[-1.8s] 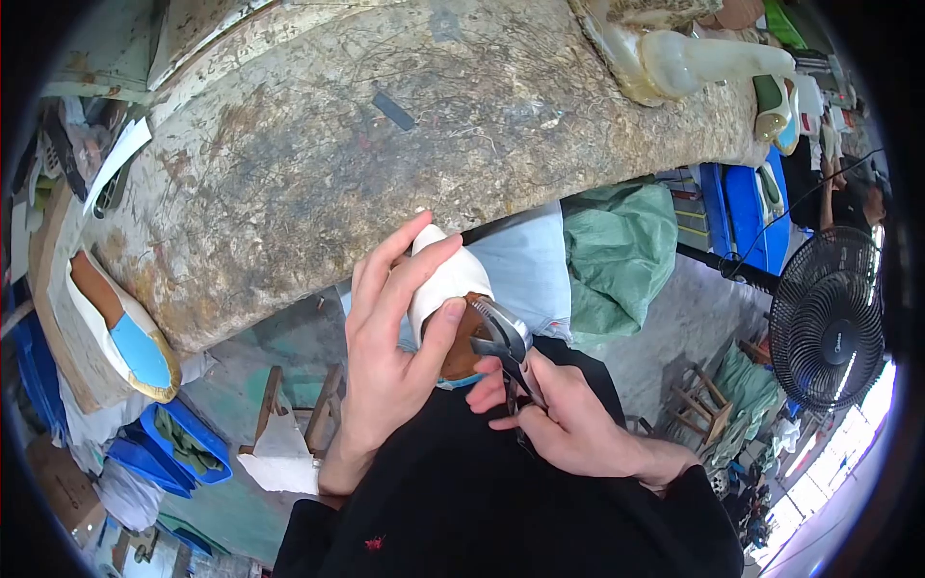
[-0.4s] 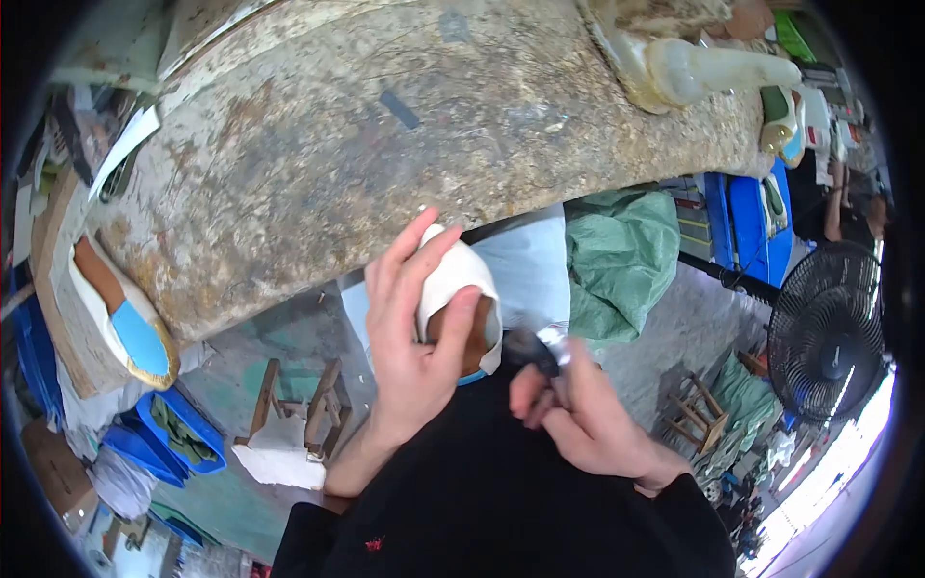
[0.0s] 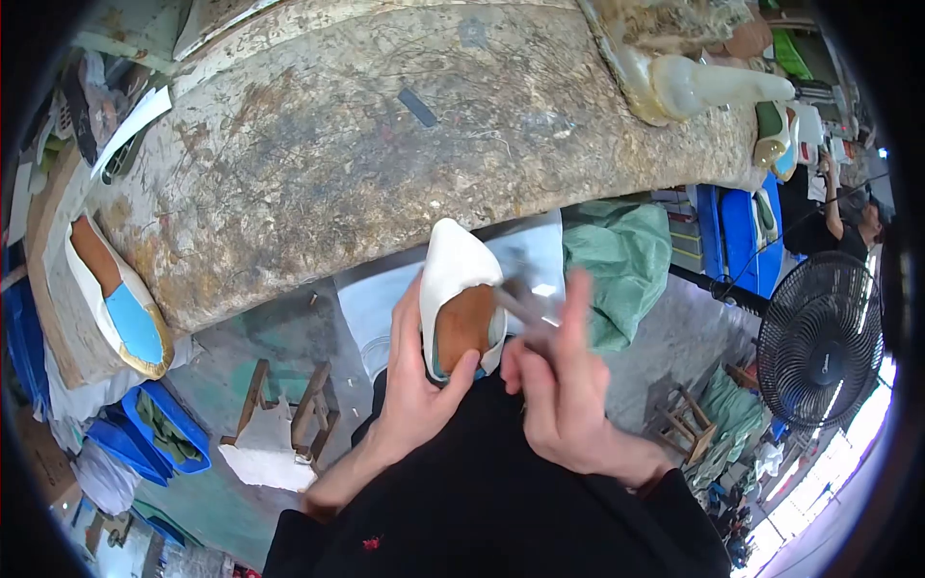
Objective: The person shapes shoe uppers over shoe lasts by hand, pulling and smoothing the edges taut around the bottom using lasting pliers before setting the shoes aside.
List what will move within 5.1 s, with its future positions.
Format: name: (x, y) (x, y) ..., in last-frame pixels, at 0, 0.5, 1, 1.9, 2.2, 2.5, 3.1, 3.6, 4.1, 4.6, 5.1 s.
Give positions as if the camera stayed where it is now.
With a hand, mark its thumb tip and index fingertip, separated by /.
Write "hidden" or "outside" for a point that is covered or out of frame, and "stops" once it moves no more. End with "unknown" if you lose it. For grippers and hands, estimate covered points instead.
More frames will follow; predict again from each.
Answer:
white shoe on a green last: (462, 303) (479, 151) (453, 108) (456, 106) (457, 105) (460, 111) (476, 114) (456, 131) (501, 114) (538, 115) (530, 114)
metal lasting pliers: (538, 321) (628, 282) (488, 184) (516, 209) (507, 183) (498, 208) (537, 258) (498, 247) (541, 192) (541, 194) (546, 175)
left hand: (470, 356)/(424, 281) (423, 146)/(406, 105) (425, 168)/(321, 98) (434, 151)/(347, 89) (434, 149)/(347, 88) (436, 149)/(349, 89) (437, 155)/(349, 100) (382, 186)/(346, 123) (457, 173)/(416, 90) (541, 120)/(521, 69) (554, 121)/(514, 64)
right hand: (509, 366)/(535, 278) (605, 334)/(598, 267) (520, 225)/(511, 179) (530, 265)/(500, 220) (520, 241)/(495, 204) (499, 263)/(490, 238) (526, 281)/(566, 176) (482, 287)/(484, 198) (541, 241)/(525, 208) (559, 234)/(551, 208) (549, 221)/(554, 192)

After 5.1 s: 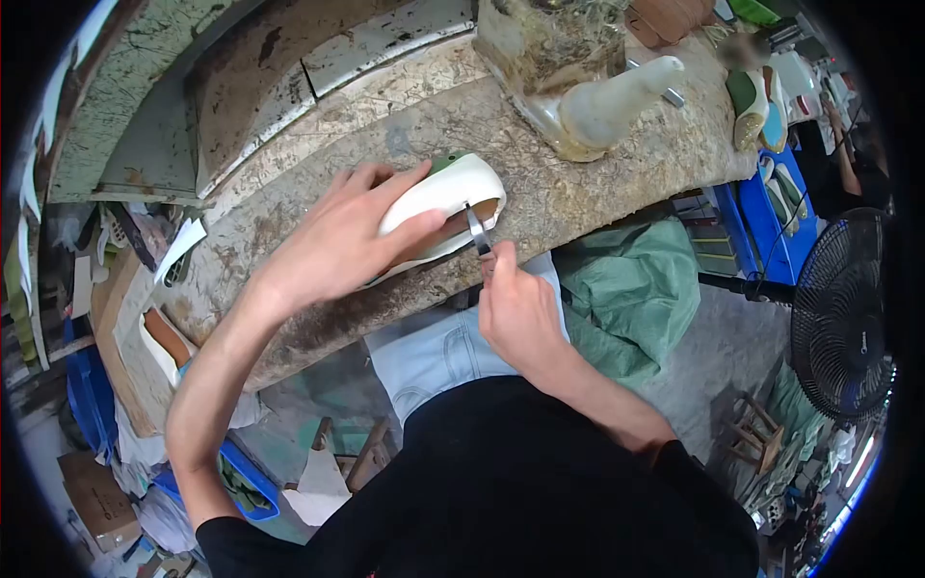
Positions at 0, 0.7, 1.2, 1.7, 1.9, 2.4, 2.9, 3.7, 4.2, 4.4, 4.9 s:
white shoe on a green last: (431, 212) (332, 166) (404, 207) (405, 195) (404, 196) (383, 207) (383, 209) (386, 210) (400, 208) (402, 202) (405, 193)
metal lasting pliers: (483, 246) (564, 310) (538, 329) (513, 335) (482, 325) (427, 283) (434, 268) (445, 269) (464, 278) (448, 256) (499, 274)
left hand: (438, 219)/(419, 169) (224, 173)/(184, 112) (377, 271)/(334, 222) (404, 255)/(354, 195) (403, 238)/(355, 198) (362, 254)/(341, 211) (367, 254)/(338, 207) (375, 257)/(335, 217) (375, 253)/(336, 212) (389, 259)/(345, 210) (416, 232)/(381, 187)
right hand: (493, 284)/(492, 259) (556, 337)/(548, 301) (529, 350)/(516, 320) (516, 372)/(495, 338) (483, 360)/(459, 329) (437, 327)/(414, 304) (446, 319)/(416, 279) (462, 313)/(431, 274) (486, 313)/(464, 290) (489, 277)/(476, 259) (492, 304)/(519, 210)

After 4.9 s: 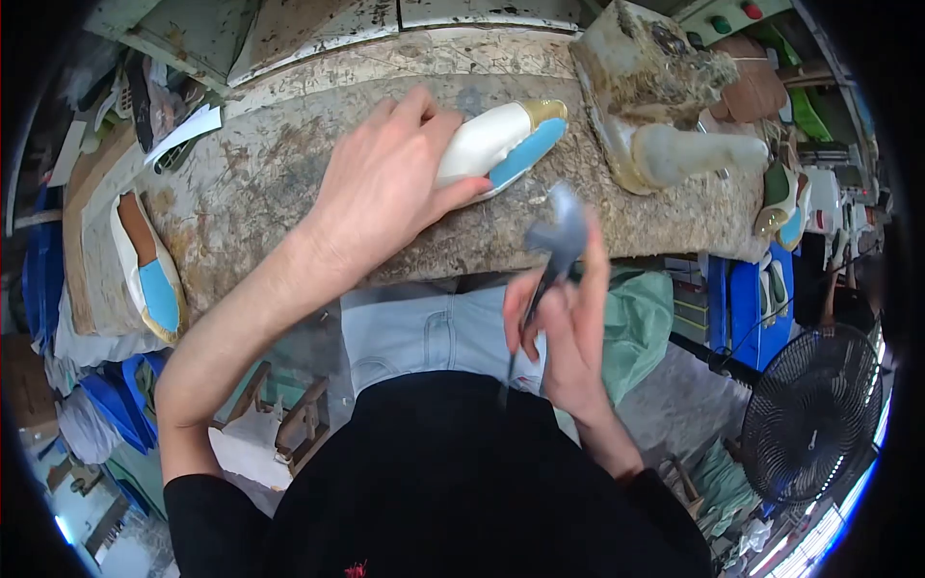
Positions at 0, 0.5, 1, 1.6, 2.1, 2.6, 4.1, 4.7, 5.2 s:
white shoe on a green last: (474, 153) (444, 167) (446, 166) (453, 172) (464, 163) (443, 171) (399, 356) (422, 351) (429, 350)
metal lasting pliers: (549, 267) (552, 202) (444, 263) (443, 250) (464, 287) (419, 267) (457, 354) (475, 324) (493, 323)
left hand: (471, 196)/(451, 138) (391, 221)/(375, 161) (391, 216)/(374, 157) (399, 225)/(377, 157) (431, 196)/(418, 144) (368, 231)/(352, 170) (321, 304)/(441, 317) (367, 304)/(427, 291) (382, 318)/(421, 299)
right hand: (541, 295)/(582, 213) (518, 213)/(583, 157) (440, 313)/(415, 267) (462, 290)/(455, 268) (464, 321)/(445, 293) (420, 317)/(405, 295) (454, 323)/(434, 369) (472, 334)/(455, 306) (483, 351)/(491, 266)

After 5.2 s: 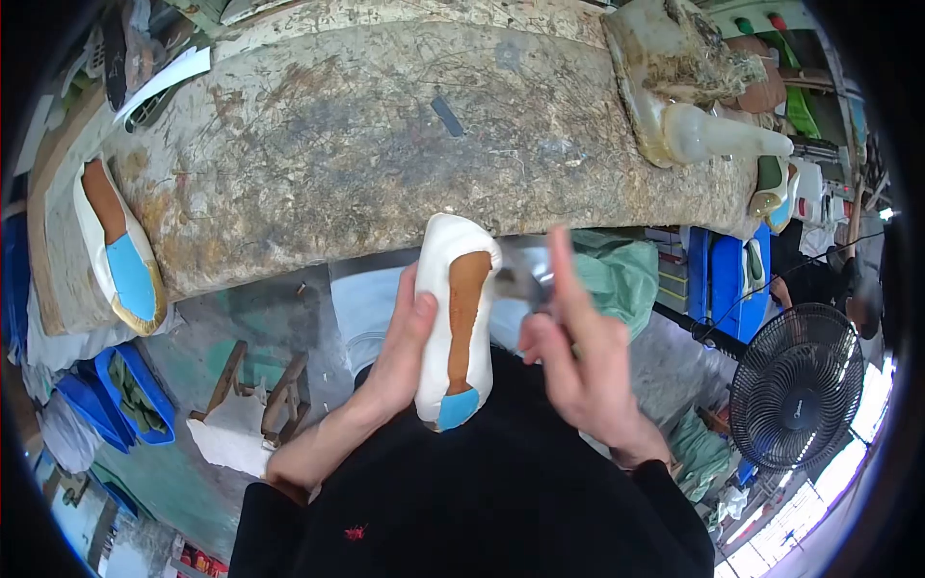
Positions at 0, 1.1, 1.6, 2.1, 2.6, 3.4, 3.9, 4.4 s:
white shoe on a green last: (455, 321) (468, 316) (227, 153) stops
white shoe on a green last: (117, 246) (117, 246) (117, 246) (72, 288) (402, 249) (493, 301) (485, 307) (486, 316)
metal lasting pliers: (538, 289) (562, 228) (532, 75) (540, 80) stops
left hand: (418, 286)/(446, 264) (470, 397)/(411, 291) (152, 192)/(121, 183) (137, 266)/(146, 255) (411, 374)/(378, 292) (459, 335)/(450, 262) (449, 302)/(448, 261) (436, 327)/(472, 259)
right hand: (541, 319)/(555, 227) (562, 250)/(573, 167) (538, 88)/(533, 50) unknown

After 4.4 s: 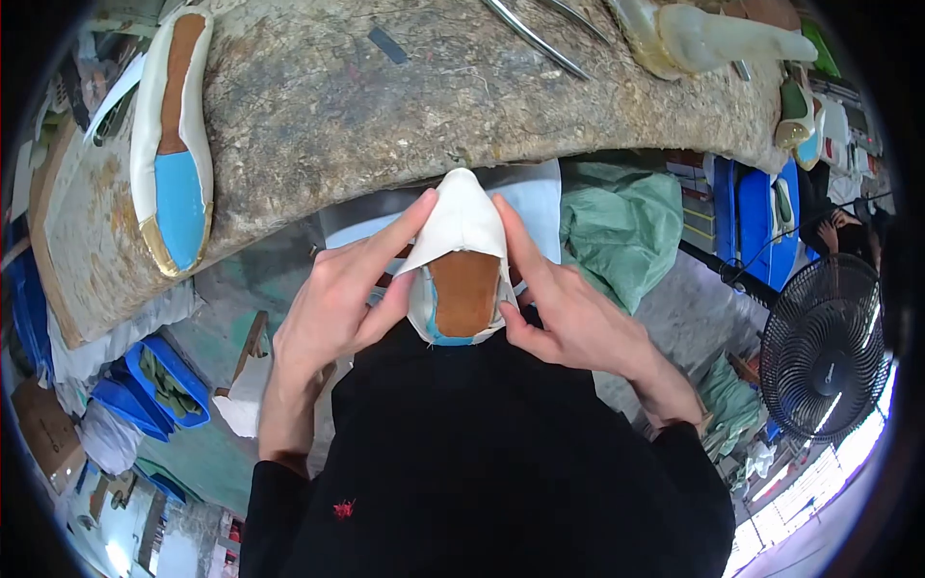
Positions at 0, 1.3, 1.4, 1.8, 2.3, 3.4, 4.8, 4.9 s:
white shoe on a green last: (461, 260) (429, 231) (421, 223) (439, 208) (416, 215) (413, 243) (559, 157) (556, 92)
metal lasting pliers: (538, 26) outside (553, 49) (512, 311) (493, 308) (486, 247) (593, 232) (576, 222)
left hand: (402, 277)/(428, 195) (431, 233)/(426, 203) (423, 232)/(416, 191) (439, 242)/(437, 167) (423, 247)/(421, 176) (423, 288)/(389, 199) (447, 242)/(420, 118) (443, 129)/(437, 22)
right hand: (506, 305)/(506, 188) outside (553, 38)/(517, 29) (524, 364)/(497, 313) (500, 356)/(492, 306) (483, 324)/(469, 236) (572, 264)/(574, 212) (571, 269)/(560, 216)

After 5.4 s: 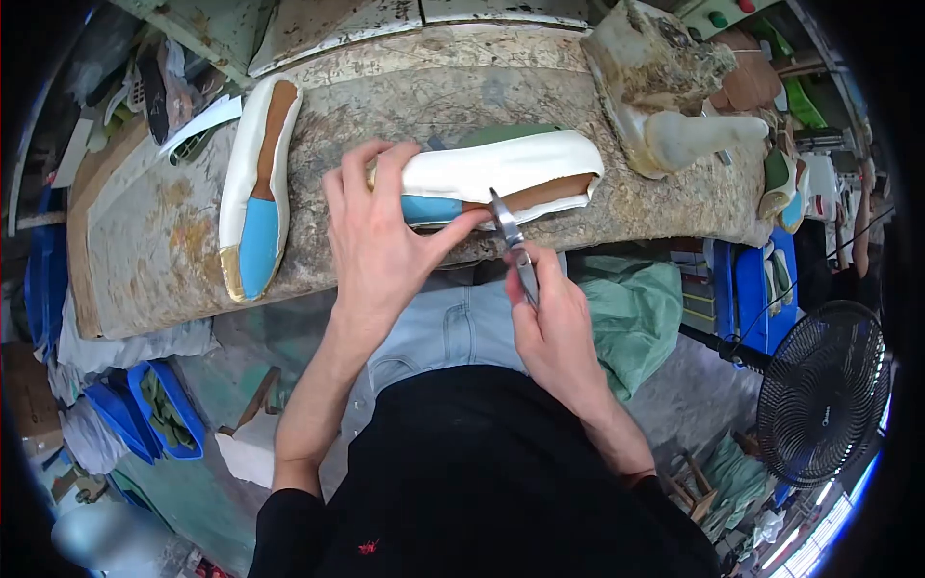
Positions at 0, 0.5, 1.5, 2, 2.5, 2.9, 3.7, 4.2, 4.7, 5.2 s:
white shoe on a green last: (488, 175) (485, 173) (509, 181) (492, 183) (520, 182) (526, 182) (551, 183) (573, 157) (481, 164) (510, 144)
metal lasting pliers: (516, 249) (536, 260) (501, 251) (503, 234) (565, 260) (561, 256) (578, 242) (622, 295) (586, 307) (508, 233)
left hand: (469, 215)/(416, 148) (465, 209)/(411, 140) (480, 197)/(427, 142) (440, 220)/(428, 148) (484, 216)/(476, 143) (489, 222)/(479, 143) (548, 195)/(547, 136) (625, 137)/(598, 73) (430, 216)/(378, 168) (478, 181)/(468, 131)
right hand: (525, 304)/(516, 257) (539, 316)/(527, 267) (499, 298)/(501, 272) (490, 258)/(540, 197) (559, 299)/(549, 267) (554, 298)/(549, 271) (564, 276)/(571, 256) (605, 324)/(604, 292) (577, 338)/(564, 300) (496, 271)/(474, 236)

